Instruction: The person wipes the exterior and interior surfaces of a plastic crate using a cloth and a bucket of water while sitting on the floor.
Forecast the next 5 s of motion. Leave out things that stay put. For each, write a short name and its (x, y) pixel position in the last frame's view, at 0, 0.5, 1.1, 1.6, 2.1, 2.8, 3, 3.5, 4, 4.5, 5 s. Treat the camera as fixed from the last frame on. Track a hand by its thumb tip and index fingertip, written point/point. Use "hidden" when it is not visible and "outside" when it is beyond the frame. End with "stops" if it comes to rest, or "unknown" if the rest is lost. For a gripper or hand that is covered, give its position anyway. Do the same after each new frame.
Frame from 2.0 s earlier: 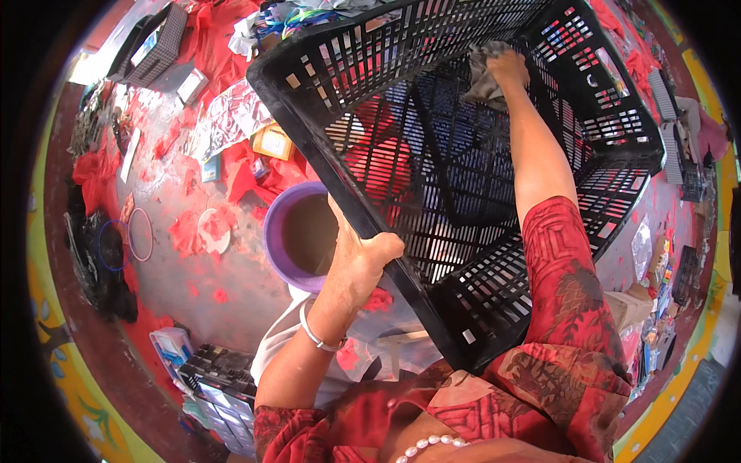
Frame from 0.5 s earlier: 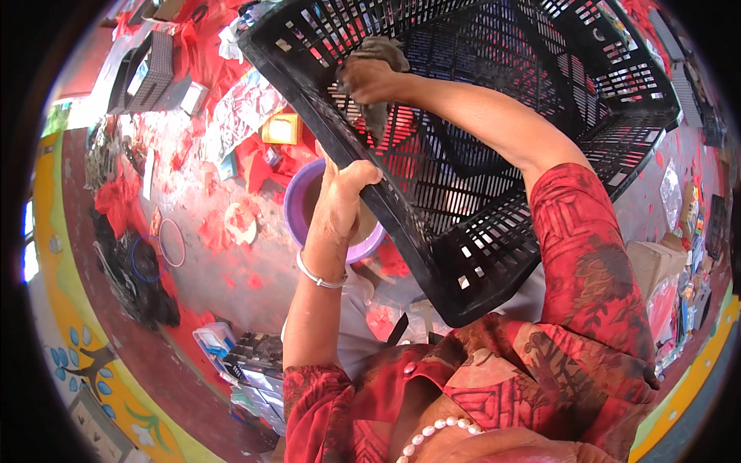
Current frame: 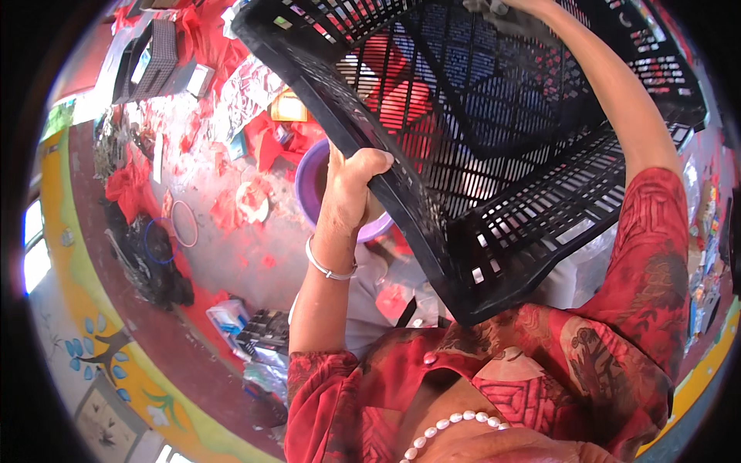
black plastic crate: (475, 116) (494, 98) (484, 81) (494, 100) (538, 197) (456, 149) (477, 132) (459, 131) (484, 142) (478, 95) (491, 72)
grey cleaning cloth: (507, 16) (373, 41) (375, 53) (212, 41) (189, 199) outside outside (385, 144) (470, 38) (468, 36) (405, 32)
left hand: (380, 159)/(379, 129) (397, 133)/(403, 106) (372, 163)/(373, 123) (346, 191)/(334, 148) (357, 256)/(299, 198) (340, 201)/(304, 150) (339, 189)/(297, 141) (323, 217)/(293, 146) (354, 175)/(337, 136) (372, 154)/(367, 118) (368, 151)/(361, 116)
right hand: (472, 6)/outside (358, 50)/(347, 38) (347, 78)/(345, 75) (207, 39)/(208, 27) (190, 228)/(158, 203) outside (183, 35)/(197, 20) (374, 108)/(380, 103) (455, 6)/(476, 12) (442, 11)/(446, 5) (356, 78)/(348, 70)

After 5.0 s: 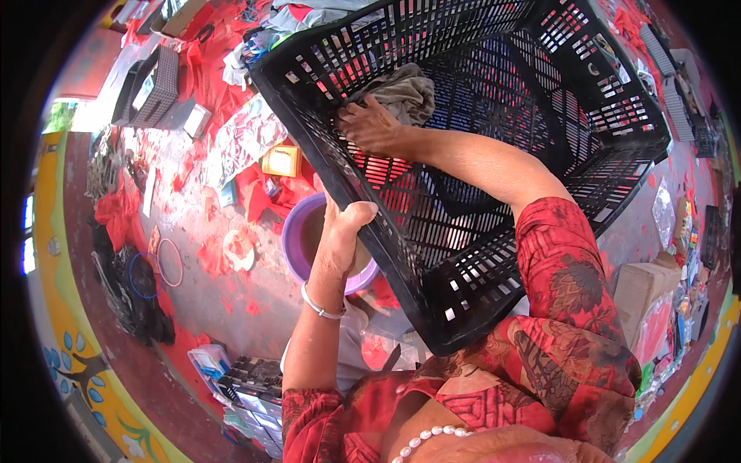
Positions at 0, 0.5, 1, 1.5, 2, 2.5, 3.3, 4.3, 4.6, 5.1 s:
black plastic crate: (469, 145) (456, 166) (480, 152) (475, 152) (483, 152) (470, 151) (471, 155) (474, 156) (476, 161) (485, 183)
grey cleaning cloth: (399, 97) (455, 92) (429, 85) (429, 86) (378, 76) (388, 92) (492, 67) (413, 96) (410, 93) (409, 99)
left hand: (367, 210)/(361, 178) (364, 203)/(350, 158) (366, 197)/(362, 171) (362, 199)/(352, 158) (362, 200)/(351, 155) (354, 200)/(337, 154) (357, 194)/(342, 156) (358, 196)/(349, 162) (376, 183)/(376, 161) (388, 173)/(396, 162)
right hand: (354, 138)/(347, 130) (426, 92)/(420, 84) (382, 101)/(378, 93) (377, 110)/(370, 97) (364, 74)/(346, 66) (414, 49)/(406, 44) (555, 18)/(561, 25) (355, 118)/(339, 94) (360, 85)/(353, 66) (377, 125)/(363, 116)

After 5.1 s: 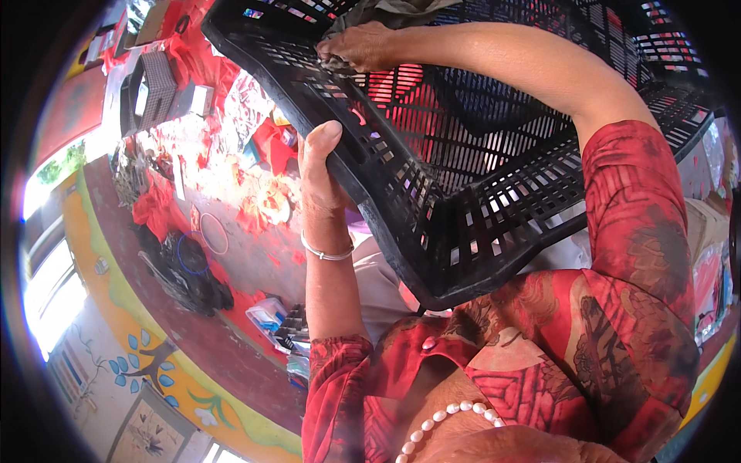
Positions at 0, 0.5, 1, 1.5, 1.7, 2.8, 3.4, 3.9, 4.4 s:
black plastic crate: (475, 104) (470, 114) (468, 114) (465, 106) (473, 102) (494, 88) (490, 103) (474, 124) (478, 100)
grey cleaning cloth: (376, 21) (384, 63) (424, 81) (394, 56) (434, 31) (389, 44) (388, 51) (435, 87) (431, 56)
left hand: (331, 124)/(353, 102) (329, 123)/(356, 104) (327, 122)/(358, 107) (330, 113)/(359, 96) (334, 108)/(367, 94) (312, 84)/(352, 74) (317, 99)/(355, 93) (310, 110)/(345, 99) (310, 102)/(346, 89)
right hand: (347, 60)/(329, 55) (406, 131)/(405, 120) (424, 153)/(420, 140) (339, 44)/(337, 36) (371, 84)/(369, 76) (325, 23)/(333, 26) (339, 40)/(341, 35) (430, 155)/(433, 149) (408, 126)/(407, 115)

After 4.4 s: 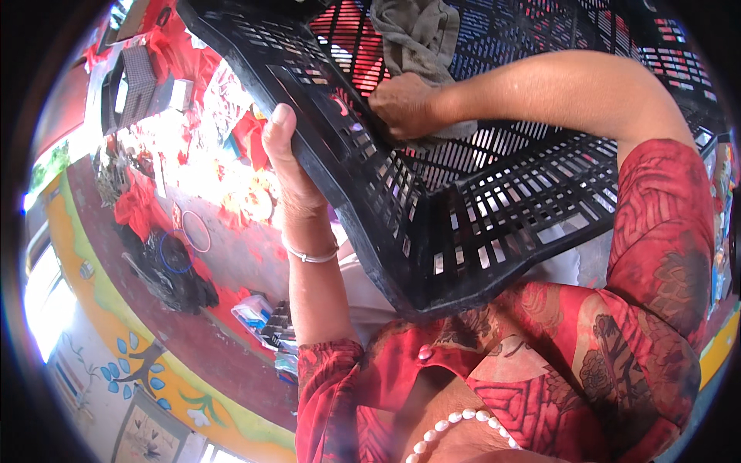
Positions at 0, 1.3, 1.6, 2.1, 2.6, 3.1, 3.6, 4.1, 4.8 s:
black plastic crate: (469, 98) (514, 123) (508, 163) (495, 163) (462, 179) (603, 53) outside outside hidden
grey cleaning cloth: (417, 49) (420, 56) (444, 86) (386, 103) (469, 151) (518, 97) stops
left hand: (276, 105)/(319, 87) (392, 191)/(365, 119) (366, 191)/(354, 118) (357, 182)/(328, 123) (324, 198)/(304, 132) (246, 282)/(221, 178) (291, 311)/(272, 266) (325, 433)/(261, 351) (316, 429)/(308, 396)
right hand: (390, 125)/(389, 113) (428, 45)/(408, 11) (472, 72)/(462, 59) (407, 104)/(396, 95) (496, 151)/(493, 144) (602, 208)/(588, 136) outside (331, 424)/(324, 420) (343, 439)/(323, 445)

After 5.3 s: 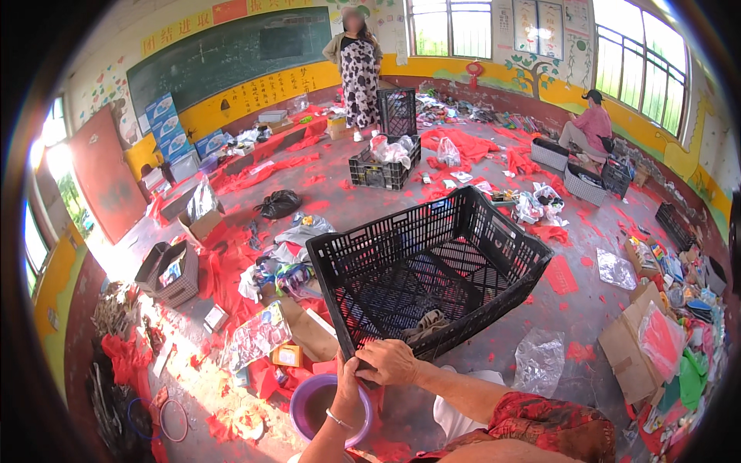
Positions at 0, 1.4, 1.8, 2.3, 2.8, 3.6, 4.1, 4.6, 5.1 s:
black plastic crate: (423, 278) (449, 267) (461, 269) (448, 281) (445, 279) (428, 289) stops
left hand: (353, 359)/(356, 346) (341, 342)/(338, 332) (323, 338)/(308, 322) (373, 362)/(362, 347) (371, 359)/(371, 350) (229, 367)/(245, 339) (220, 369)/(234, 344) (218, 362)/(233, 337) (229, 354)/(242, 338)
right hand: (361, 373)/(362, 355) (380, 361)/(390, 347) (383, 364)/(390, 345) (377, 370)/(385, 362) (379, 368)/(384, 360) (462, 285)/(425, 270) (456, 284)/(418, 267) unknown

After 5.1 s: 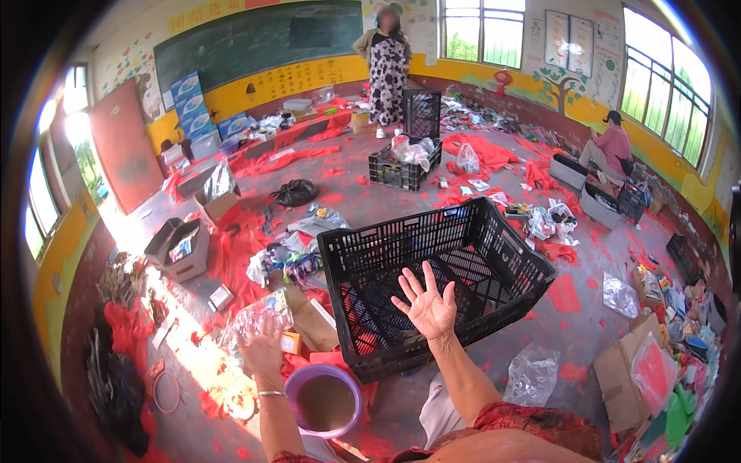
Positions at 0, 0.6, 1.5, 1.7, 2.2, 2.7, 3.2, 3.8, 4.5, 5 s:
black plastic crate: (428, 287) (430, 296) (431, 288) (432, 287) (427, 287) (428, 294) (414, 311) (392, 297) (384, 287) (386, 301)
grey cleaning cloth: (429, 328) (429, 328) (429, 328) (429, 328) (429, 328) (429, 328) (429, 328) (385, 338) (333, 291) (386, 287)
left hand: (232, 330)/(246, 317) (351, 356)/(343, 346) (359, 354)/(352, 340) (359, 353)/(353, 340) (358, 350)/(356, 341) (370, 345)/(367, 334) (324, 320)/(313, 314) (321, 312)/(312, 306) (320, 307)/(319, 304) (318, 309)/(321, 307)
right hand: (455, 283)/(425, 263) (382, 333)/(369, 321) (368, 345)/(367, 338) (368, 346)/(368, 340) (375, 339)/(373, 331) (455, 332)/(465, 322) (397, 344)/(414, 341) (405, 340)/(378, 331) (344, 304)/(341, 297) (369, 279)/(370, 277)

